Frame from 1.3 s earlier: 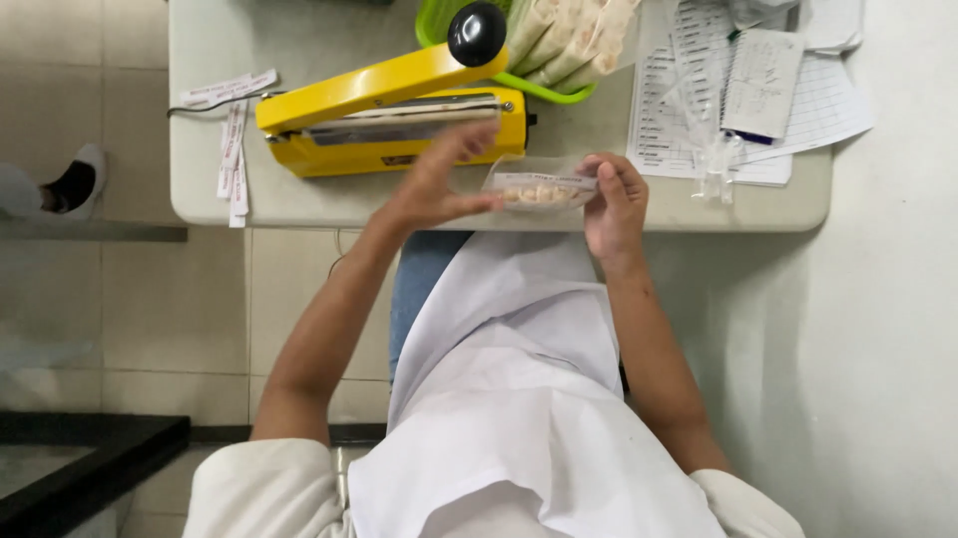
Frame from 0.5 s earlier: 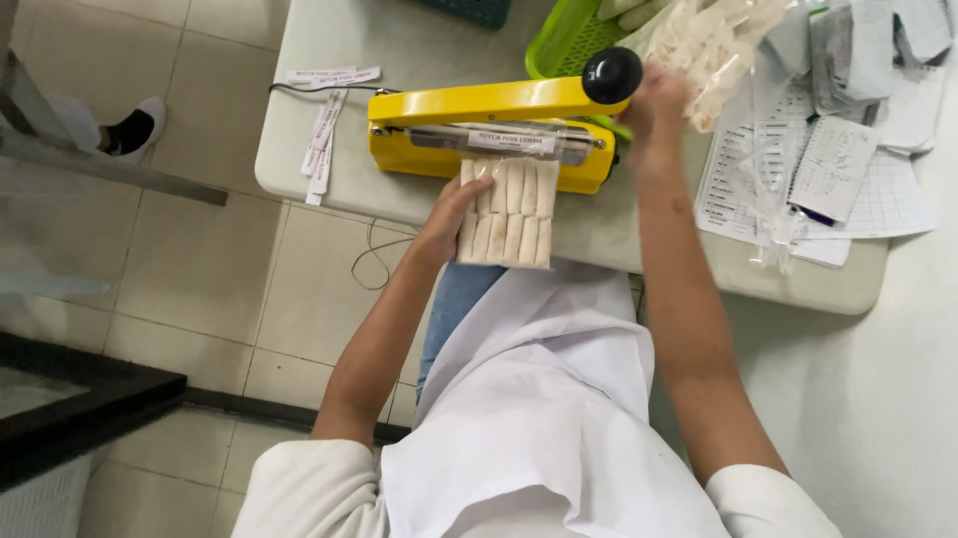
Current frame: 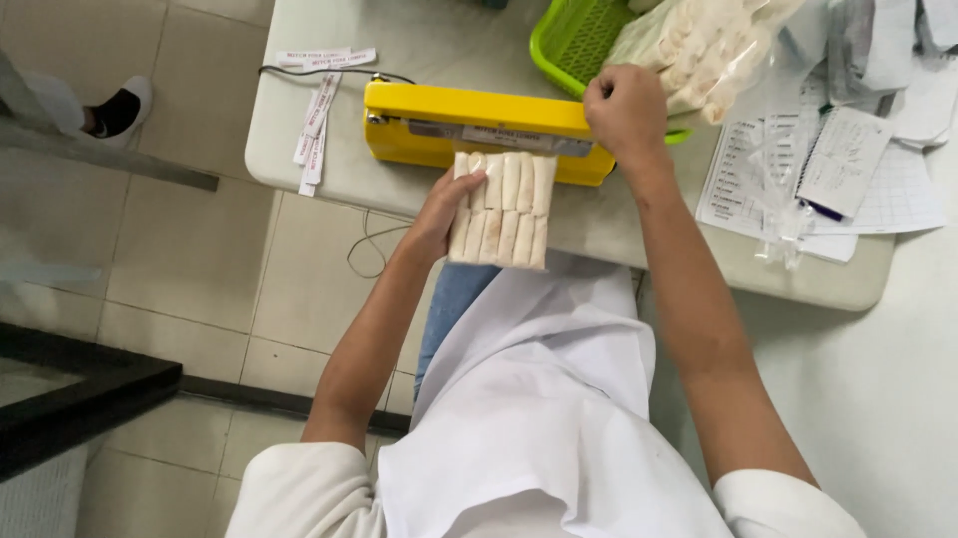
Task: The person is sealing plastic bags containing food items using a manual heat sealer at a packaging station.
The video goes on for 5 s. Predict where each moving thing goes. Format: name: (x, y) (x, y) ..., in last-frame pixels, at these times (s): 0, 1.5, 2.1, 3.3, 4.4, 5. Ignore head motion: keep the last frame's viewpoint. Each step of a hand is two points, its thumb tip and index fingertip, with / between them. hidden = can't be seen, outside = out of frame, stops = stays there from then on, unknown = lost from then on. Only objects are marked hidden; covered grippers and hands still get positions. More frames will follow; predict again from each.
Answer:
yellow heat sealer: (488, 129) (524, 119) stops
clear bag of spring rolls: (501, 202) hidden outside outside stops
clear bag of spring rolls: (704, 70) (704, 70) (704, 70) (704, 70) (682, 57) (690, 70)
right hand: (606, 85)/(622, 104) (743, 291)/(740, 287) (733, 297)/(729, 290) (737, 252)/(729, 248) (701, 32)/(690, 38) (708, 55)/(698, 61)

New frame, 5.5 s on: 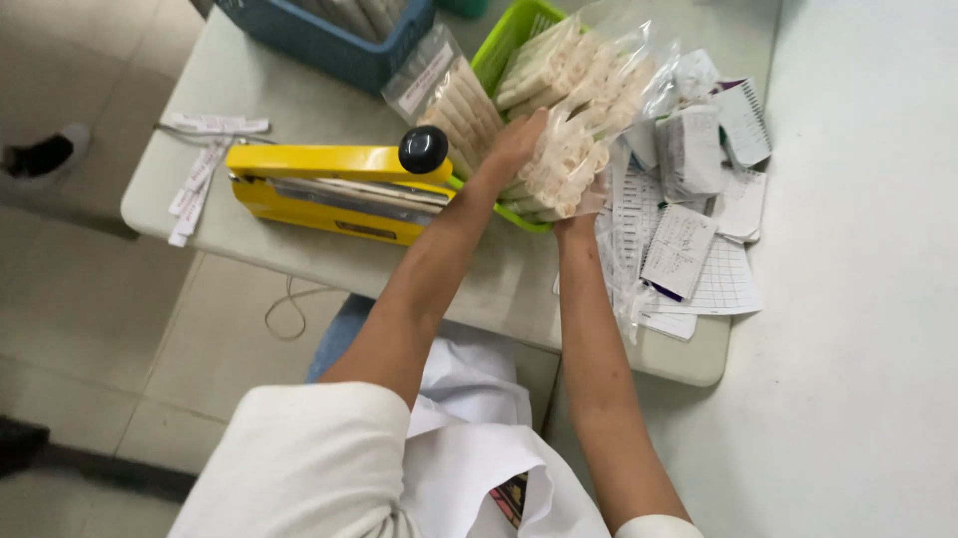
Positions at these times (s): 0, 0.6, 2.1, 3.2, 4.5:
clear bag of spring rolls: (548, 154) (554, 149) (496, 287) (497, 280) (439, 310)
left hand: (540, 105)/(538, 123) (548, 125)/(552, 135) (461, 266)/(439, 261) (437, 262)/(437, 269) (420, 284)/(426, 277)
right hand: (581, 158)/(578, 165) (635, 211)/(628, 216) outside (620, 330)/(676, 263) (473, 302)/(474, 292)

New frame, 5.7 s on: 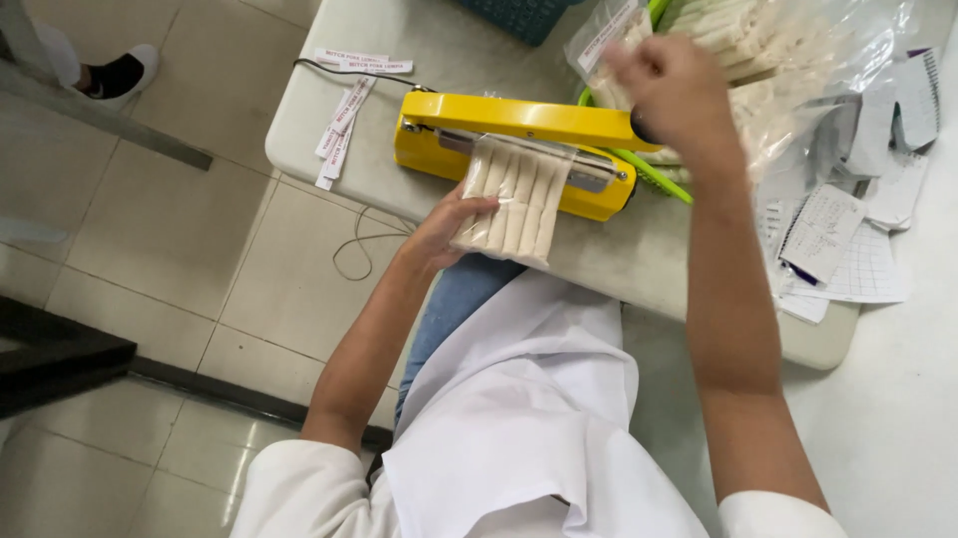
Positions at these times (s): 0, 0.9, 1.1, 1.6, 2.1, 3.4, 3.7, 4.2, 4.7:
clear bag of spring rolls: (512, 199) (511, 201) (512, 201) (541, 223) (583, 217) (590, 223) stops
white printed label strip: (341, 120) (341, 120) (341, 120) (341, 120) (353, 103) (604, 193) (597, 186) (595, 186) (572, 194)
left hand: (499, 205)/(499, 179) (485, 172)/(506, 169) (499, 191)/(501, 173) (518, 245)/(532, 198) (348, 124)/(337, 113) (583, 182)/(589, 179) (567, 170)/(577, 175) (559, 176)/(566, 181) (544, 176)/(547, 181)
right hand: (628, 53)/(631, 76) (621, 117)/(621, 145) (613, 117)/(618, 142) (601, 213)/(588, 207) (626, 223)/(622, 220) (621, 225)/(625, 218) (624, 223)/(628, 214) (628, 212)/(632, 203) (628, 209)/(618, 219)

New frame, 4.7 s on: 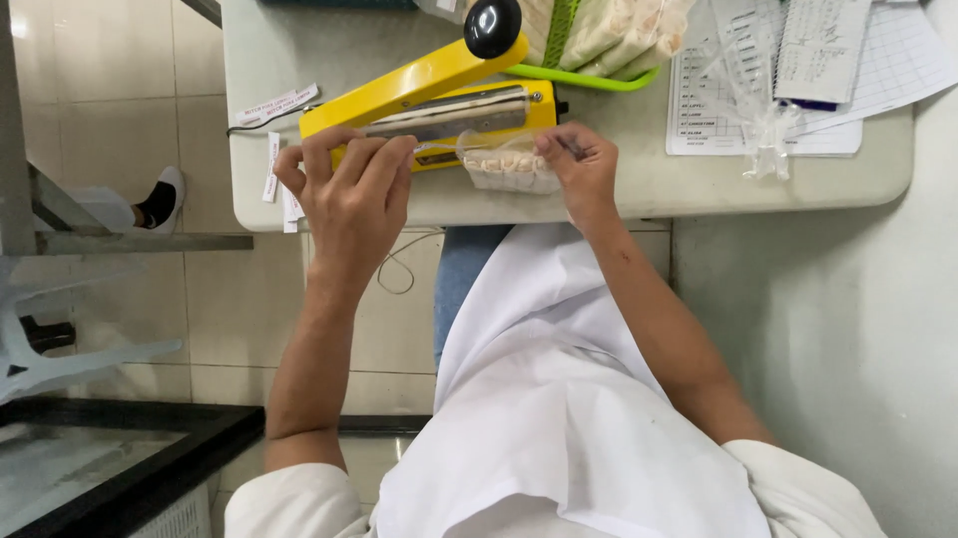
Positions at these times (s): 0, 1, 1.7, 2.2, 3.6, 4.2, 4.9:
yellow heat sealer: (431, 109) (431, 109) (431, 109) (431, 109) (412, 108) stops
clear bag of spring rolls: (509, 161) (523, 165) (515, 167) (510, 165) (451, 178) (549, 23) outside
white printed label strip: (434, 148) (512, 151) (511, 158) (510, 125) (444, 111) outside outside
left hand: (405, 143)/(409, 147) (495, 176)/(495, 153) (481, 154)/(470, 139) (483, 169)/(492, 155) (421, 144)/(435, 147) (544, 8)/outside outside
right hand: (534, 131)/(535, 143) (539, 142)/(535, 137) (564, 134)/(548, 140) (551, 82)/(546, 95) (503, 21)/(517, 53) (838, 59)/(831, 35) (908, 240)/(887, 242)

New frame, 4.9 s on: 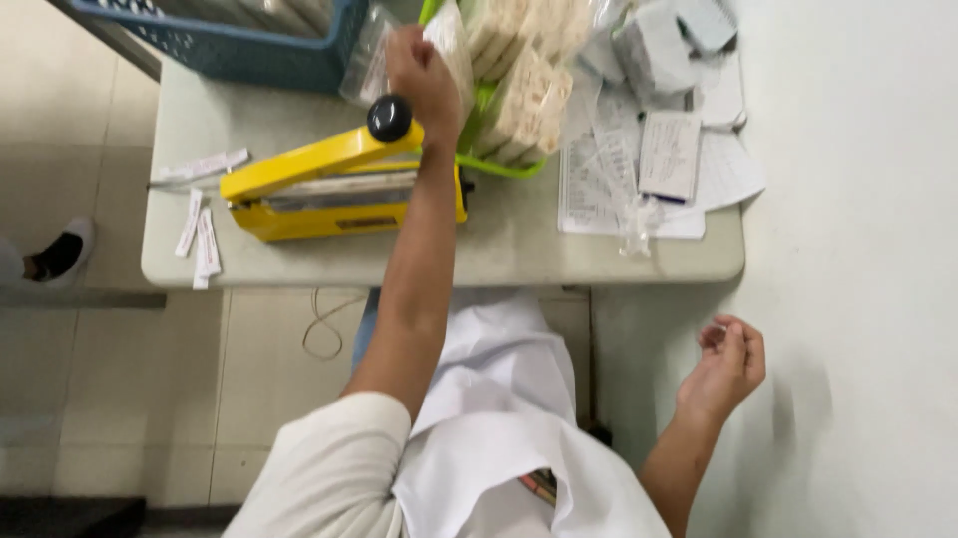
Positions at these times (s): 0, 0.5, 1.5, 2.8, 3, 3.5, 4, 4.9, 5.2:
yellow heat sealer: (341, 187) (341, 187) (341, 187) (341, 187) (341, 187) (341, 187) (321, 192) (341, 193) (335, 190)
clear bag of spring rolls: (446, 63) (427, 89) stops
clear bag of spring rolls: (513, 102) (513, 102) (478, 258) (468, 283) (425, 251) (379, 244) stops
white printed label strip: (446, 33) (392, 66) stops
left hand: (422, 48)/(428, 43) (474, 101)/(468, 54) (433, 248)/(450, 223) (440, 286)/(436, 232) (392, 252)/(384, 216) (343, 246)/(336, 219) (330, 237)/(336, 222) (335, 232)/(343, 221) (337, 243)/(343, 221)
right hand: (738, 320)/(724, 322) (725, 319)/(711, 318) (477, 279)/(479, 250) (498, 216)/(497, 223) (442, 173)/(444, 181) (385, 138)/(384, 139) (382, 120)/(412, 149) (425, 135)/(438, 165) (399, 121)/(416, 143)

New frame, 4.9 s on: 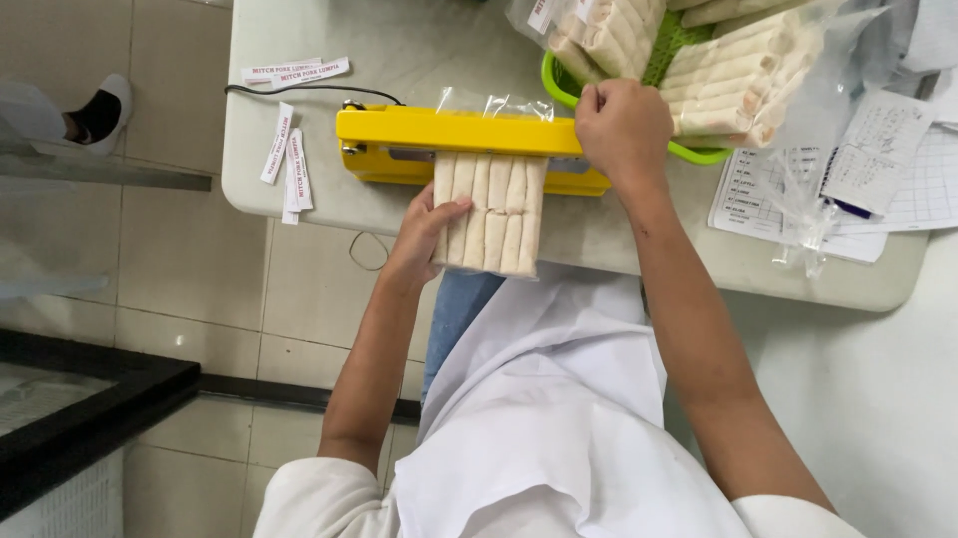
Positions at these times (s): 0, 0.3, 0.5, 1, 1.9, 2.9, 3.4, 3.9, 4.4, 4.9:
clear bag of spring rolls: (488, 206) (487, 209) (496, 222) (543, 221) (551, 224) (533, 230) (539, 247) stops
white printed label strip: (277, 142) (277, 142) (277, 142) (277, 142) (264, 129) (512, 197) (541, 220) (570, 236) (549, 231) (542, 234)
left hand: (469, 201)/(466, 177) (467, 213)/(465, 177) (480, 236)/(476, 177) (510, 250)/(510, 201) (277, 115)/(258, 114) (485, 194)/(491, 194) (510, 217)/(521, 218) (533, 233)/(543, 229) (523, 233)/(526, 227) (518, 230)/(530, 218)
right hand: (589, 87)/(600, 132) (582, 74)/(598, 109) (614, 135)/(641, 112) (588, 229)/(599, 217) (591, 229)/(597, 218) (574, 219)/(578, 201) (575, 230)/(574, 216) (573, 237)/(577, 225) (591, 219)/(584, 209) (602, 210)/(585, 210)

